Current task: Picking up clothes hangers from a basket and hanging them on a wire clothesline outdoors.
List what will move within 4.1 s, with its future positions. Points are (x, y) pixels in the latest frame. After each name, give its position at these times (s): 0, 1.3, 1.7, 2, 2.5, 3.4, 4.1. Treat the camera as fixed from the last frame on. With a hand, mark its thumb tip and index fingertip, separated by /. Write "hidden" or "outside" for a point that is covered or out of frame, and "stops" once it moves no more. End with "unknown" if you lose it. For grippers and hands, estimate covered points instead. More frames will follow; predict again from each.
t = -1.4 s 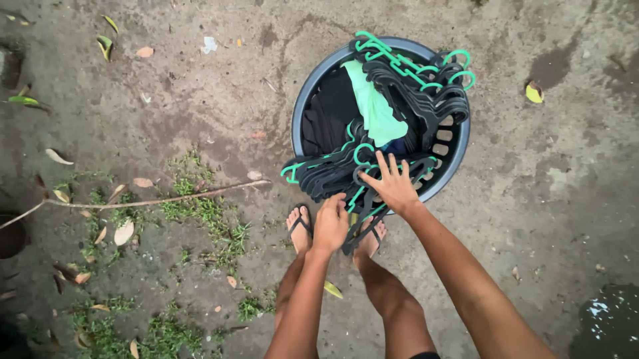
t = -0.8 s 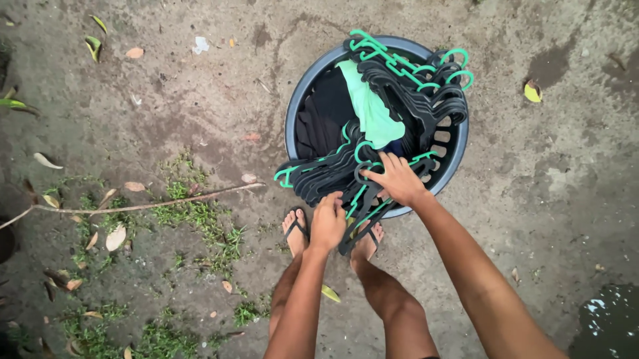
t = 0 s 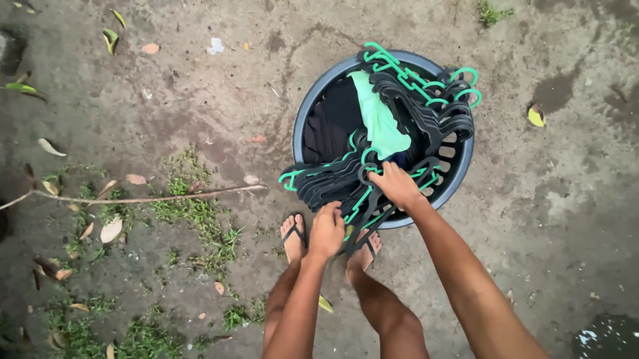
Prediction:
bunch of black and green hangers: (379, 202) (376, 318) outside hidden hidden hidden hidden
left hand: (337, 216)/(340, 204) (380, 312)/(378, 222) unknown
right hand: (379, 177)/(372, 175) (405, 282)/(373, 246) outside unknown

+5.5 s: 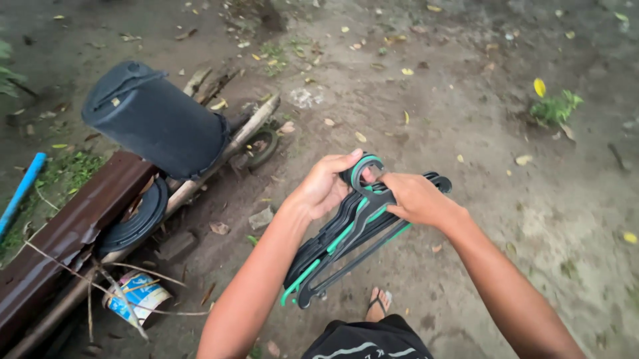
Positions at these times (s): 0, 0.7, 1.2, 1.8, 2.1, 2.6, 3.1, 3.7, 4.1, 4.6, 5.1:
bunch of black and green hangers: (361, 219) (354, 154) (305, 110) (284, 74) (275, 24) outside outside outside outside outside outside
left hand: (361, 153)/(371, 170) (318, 143)/(324, 139) (281, 118)/(292, 118) (243, 80)/(252, 69) (232, 58)/(230, 26) outside outside outside outside outside outside
right hand: (383, 210)/(385, 187) (378, 138)/(373, 117) (332, 103)/(328, 83) (310, 72)/(308, 52) (302, 24)/(300, 4) outside outside outside outside outside outside

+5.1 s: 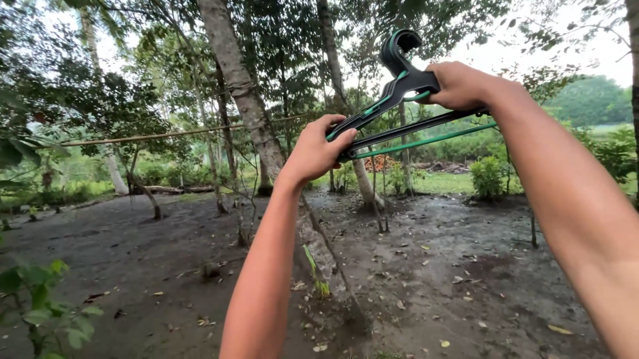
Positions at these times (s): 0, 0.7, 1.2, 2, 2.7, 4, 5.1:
bunch of black and green hangers: (404, 102) (396, 111) (377, 116) (356, 123) (345, 128) (347, 134) hidden
left hand: (355, 132)/(347, 121) (345, 134)/(338, 125) (329, 133)/(323, 125) (315, 138)/(317, 128) (310, 143)/(310, 132) (293, 182)/(264, 167) outside
right hand: (421, 102)/(426, 94) (418, 108)/(417, 99) (399, 113)/(398, 100) (375, 120)/(376, 110) (367, 124)/(361, 116) (400, 136)/(400, 132) outside

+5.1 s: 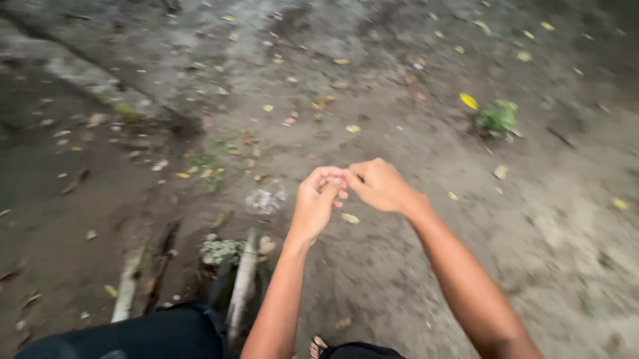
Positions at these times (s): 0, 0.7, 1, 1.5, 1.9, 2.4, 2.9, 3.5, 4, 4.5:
left hand: (338, 183)/(342, 176) (464, 266)/(470, 263) (497, 307)/(506, 307) outside outside outside outside outside outside outside
right hand: (346, 176)/(359, 188) (500, 286)/(511, 314) outside outside outside outside outside outside outside outside

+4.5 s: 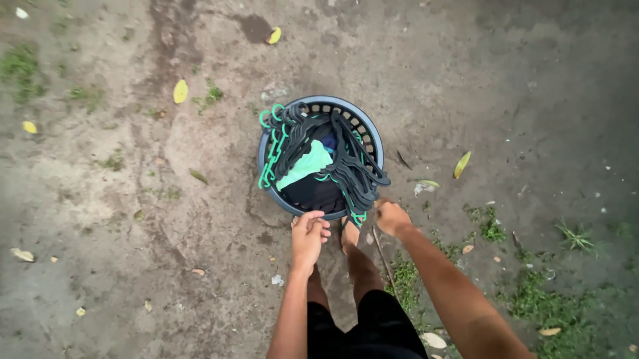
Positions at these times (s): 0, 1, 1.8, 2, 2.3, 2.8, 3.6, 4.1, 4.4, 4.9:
bunch of black hangers: (357, 168) (357, 168) (349, 161) (352, 156) (359, 149) (350, 155) (236, 268) outside outside outside
left hand: (319, 226)/(324, 216) (321, 217)/(325, 212) (316, 216)/(320, 211) (319, 216)/(323, 210) (324, 205)/(328, 199) (349, 172)/(327, 157) (248, 244)/(238, 230) outside outside outside
right hand: (379, 214)/(379, 212) (355, 187)/(360, 177) (352, 188)/(360, 179) (355, 181)/(364, 171) (368, 175)/(377, 163) (372, 185)/(374, 173) (307, 283)/(294, 248) outside outside outside

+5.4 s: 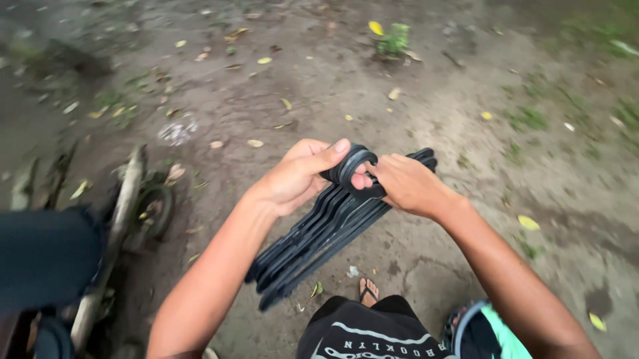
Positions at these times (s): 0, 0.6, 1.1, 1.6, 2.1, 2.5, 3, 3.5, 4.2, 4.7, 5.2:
bunch of black hangers: (337, 217) (318, 198) (250, 199) (166, 208) (141, 160) (133, 118) (119, 105) (52, 100) outside outside outside
left hand: (354, 146)/(369, 170) (319, 151)/(330, 165) (226, 150)/(240, 170) (94, 145)/(119, 167) (89, 161)/(108, 169) (114, 122)/(112, 121) (111, 119)/(114, 121) outside outside outside outside
right hand: (374, 186)/(367, 166) (347, 172)/(339, 153) (283, 165)/(269, 151) (211, 175)/(197, 159) (181, 139)/(171, 126) (164, 102)/(153, 89) (149, 94)/(136, 80) (100, 89)/(87, 76) (39, 103)/(15, 85) (37, 93)/(14, 77) (5, 35)/outside

